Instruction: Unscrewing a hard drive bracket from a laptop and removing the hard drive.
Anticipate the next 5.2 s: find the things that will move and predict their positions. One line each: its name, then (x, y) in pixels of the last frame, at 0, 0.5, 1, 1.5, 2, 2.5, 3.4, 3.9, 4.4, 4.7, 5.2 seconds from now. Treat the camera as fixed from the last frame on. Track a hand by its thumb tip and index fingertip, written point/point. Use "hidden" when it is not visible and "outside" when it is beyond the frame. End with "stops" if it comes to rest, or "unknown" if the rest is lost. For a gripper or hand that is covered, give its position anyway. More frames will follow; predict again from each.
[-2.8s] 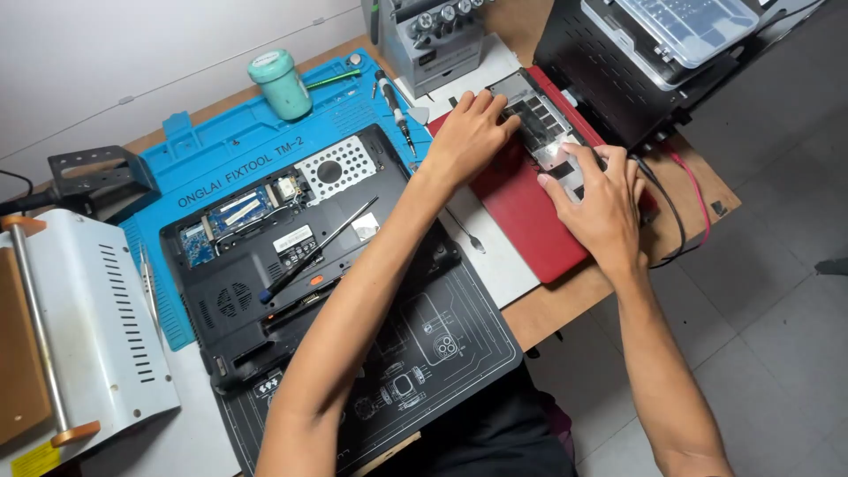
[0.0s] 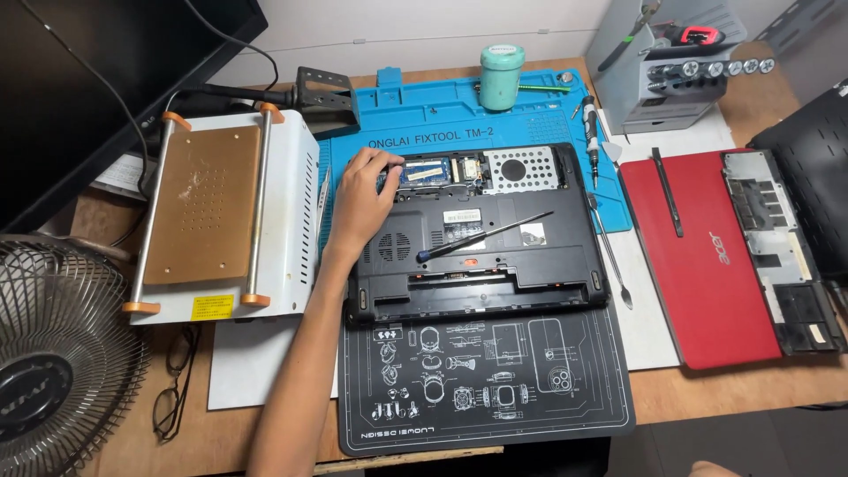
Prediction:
black screwdriver with blue cap: (477, 237) (477, 237) (461, 243) (446, 225) (538, 113) (512, 128) stops
left hand: (396, 166)/(403, 163) (395, 167)/(399, 162) (394, 169)/(400, 165) (398, 167)/(399, 164) (432, 166)/(412, 178) (433, 154)/(411, 146) (502, 156)/(506, 130) (498, 154)/(507, 137) (497, 154)/(507, 141) (498, 156)/(508, 143) (509, 164)/(519, 152)

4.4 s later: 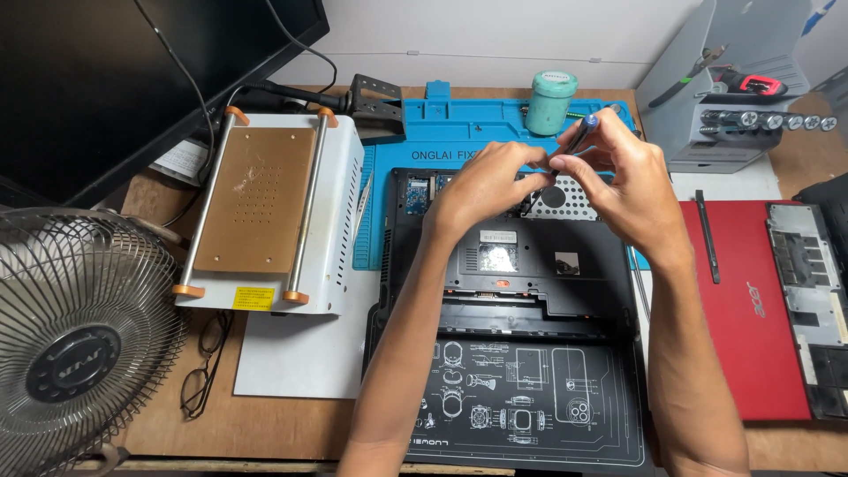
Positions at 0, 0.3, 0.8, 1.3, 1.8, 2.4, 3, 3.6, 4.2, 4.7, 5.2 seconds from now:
black screwdriver with blue cap: (563, 155) (561, 156) (566, 156) (566, 158) (561, 162) (558, 160) (551, 167) (564, 167) stops
left hand: (547, 182)/(557, 171) (548, 184)/(558, 173) (558, 194)/(568, 183) (555, 187)/(557, 199) (553, 186)/(553, 197) (551, 187)/(543, 197) (552, 182)/(559, 187) (570, 192)/(556, 185) (570, 179)/(588, 172) (579, 200)/(570, 184) (577, 194)/(587, 150)
right hand: (554, 159)/(563, 141) (554, 158)/(562, 139) (562, 154)/(569, 135) (561, 155)/(579, 150) (563, 155)/(579, 153) (558, 154)/(573, 155) (541, 163)/(569, 170) (552, 171)/(579, 157) (569, 164)/(585, 135) (561, 168)/(577, 167) (560, 168)/(578, 155)

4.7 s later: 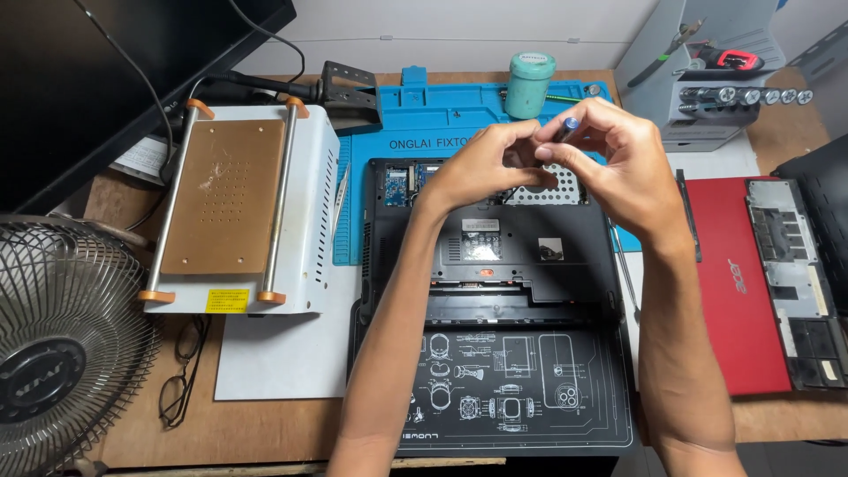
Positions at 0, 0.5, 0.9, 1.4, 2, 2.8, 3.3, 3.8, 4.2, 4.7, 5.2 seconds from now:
left hand: (559, 181)/(550, 165) (557, 175)/(565, 129) (548, 159)/(563, 153) (551, 173)/(549, 169) (561, 188)/(540, 168) (538, 161)/(553, 150) (553, 184)/(550, 164) (548, 173)/(535, 162) (545, 166)/(548, 158) (542, 171)/(548, 156) (530, 199)/(525, 169)
right hand: (539, 148)/(555, 146) (538, 148)/(555, 134) (552, 137)/(555, 105) (546, 138)/(548, 119) (541, 142)/(542, 117) (546, 135)/(542, 108) (540, 141)/(540, 121) (535, 145)/(537, 125) (543, 138)/(540, 111) (547, 137)/(541, 111) (537, 141)/(533, 118)

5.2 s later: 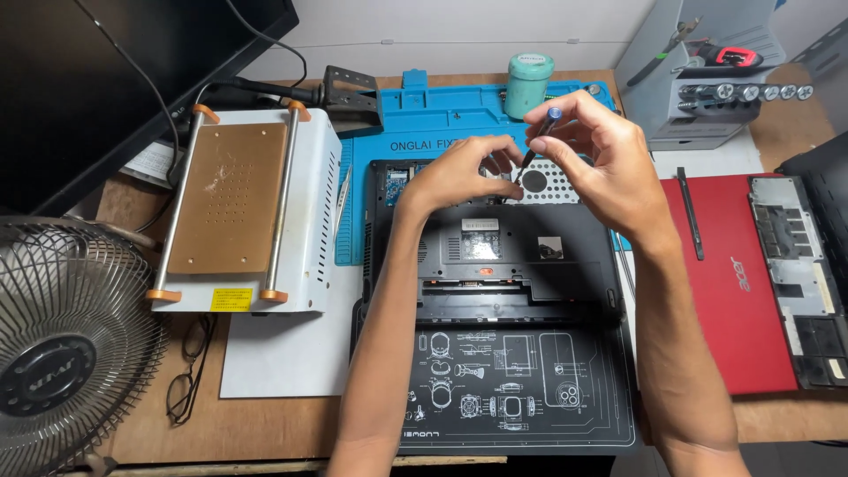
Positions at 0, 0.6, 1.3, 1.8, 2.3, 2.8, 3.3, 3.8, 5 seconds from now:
black screwdriver with blue cap: (533, 152) (562, 125) (563, 123) (548, 150) (530, 172) (543, 174) (545, 182) (536, 186) (524, 182)
left hand: (529, 199)/(523, 170) (506, 182)/(505, 183) (502, 180)/(499, 181) (489, 171)/(485, 176) (485, 163)/(483, 173) (444, 129)/(446, 141) (450, 122)/(449, 124) (427, 125)/(426, 126) (449, 135)/(446, 130)
right hand: (532, 141)/(528, 119) (574, 101)/(585, 80) (582, 95)/(596, 87) (552, 135)/(568, 128) (530, 163)/(546, 156) (543, 160)/(555, 155) (540, 169)/(539, 163) (531, 170)/(530, 167) (525, 170)/(531, 169)

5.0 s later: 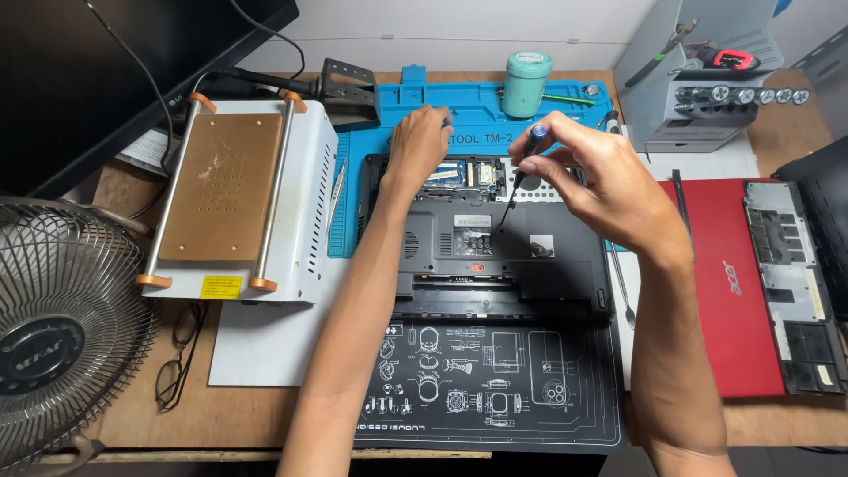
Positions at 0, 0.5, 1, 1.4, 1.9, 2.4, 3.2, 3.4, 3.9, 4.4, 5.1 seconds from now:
black screwdriver with blue cap: (521, 174) (520, 173) (521, 169) (580, 142) (581, 145) (585, 166) (590, 167) (593, 164) (590, 159) (588, 156) (594, 143)
hard drive in perforated metal bracket: (535, 183) (535, 183) (535, 183) (535, 183) (535, 183) (535, 183) (534, 177) (535, 177) (540, 178) (543, 176) (534, 164)
left hand: (450, 130)/(448, 124) (456, 157)/(453, 149) (479, 166)/(473, 153) (481, 168)/(481, 166) (467, 169)/(476, 179) (481, 178)/(479, 181) (501, 179)/(504, 181) (505, 176)/(505, 182) (507, 170)/(511, 183) (512, 169)/(522, 175) (524, 142)/(536, 138)
right hand: (522, 162)/(528, 162) (521, 159)/(530, 159) (522, 158)/(523, 156) (569, 117)/(577, 129) (564, 137)/(562, 144) (570, 174)/(569, 162) (578, 176)/(582, 160) (581, 182)/(589, 163) (564, 173)/(597, 171) (568, 171)/(599, 167) (551, 147)/(557, 132)

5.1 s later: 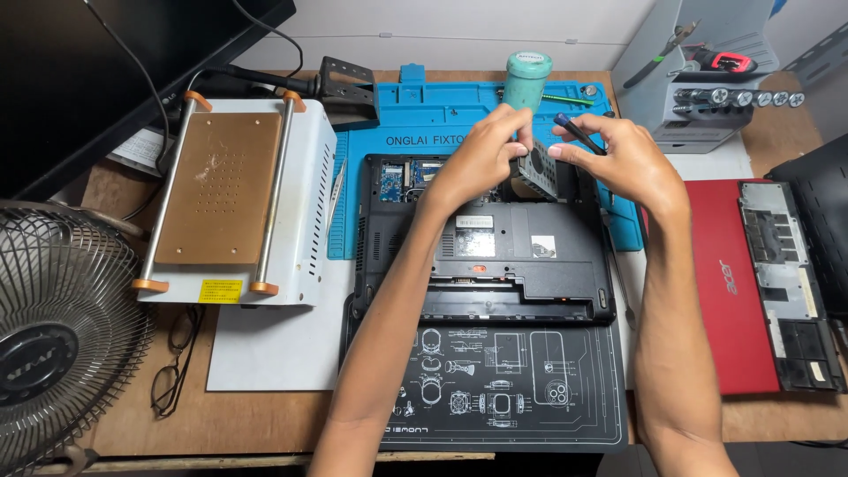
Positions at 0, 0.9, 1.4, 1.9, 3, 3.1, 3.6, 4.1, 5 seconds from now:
black screwdriver with blue cap: (595, 147) (573, 159) (574, 151) (585, 145) (563, 141) (561, 140) (548, 146) (544, 165) (542, 170)
hard drive in perforated metal bracket: (537, 168) (524, 144) (531, 136) (481, 145) (444, 177) (444, 176) (439, 174) (428, 159) (429, 164)
left hand: (525, 145)/(537, 141) (496, 120)/(491, 127) (520, 115)/(514, 94) (495, 125)/(491, 122) (478, 163)/(460, 165) (478, 163)/(462, 166) (470, 155)/(445, 111) (454, 143)/(430, 136) (455, 147)/(434, 140)
right hand: (552, 151)/(557, 135) (525, 201)/(532, 125) (515, 174)/(553, 134) (555, 130)/(572, 156) (566, 125)/(593, 114) (563, 127)/(590, 113) (545, 141)/(581, 131) (542, 155)/(559, 212) (540, 165)/(558, 206)

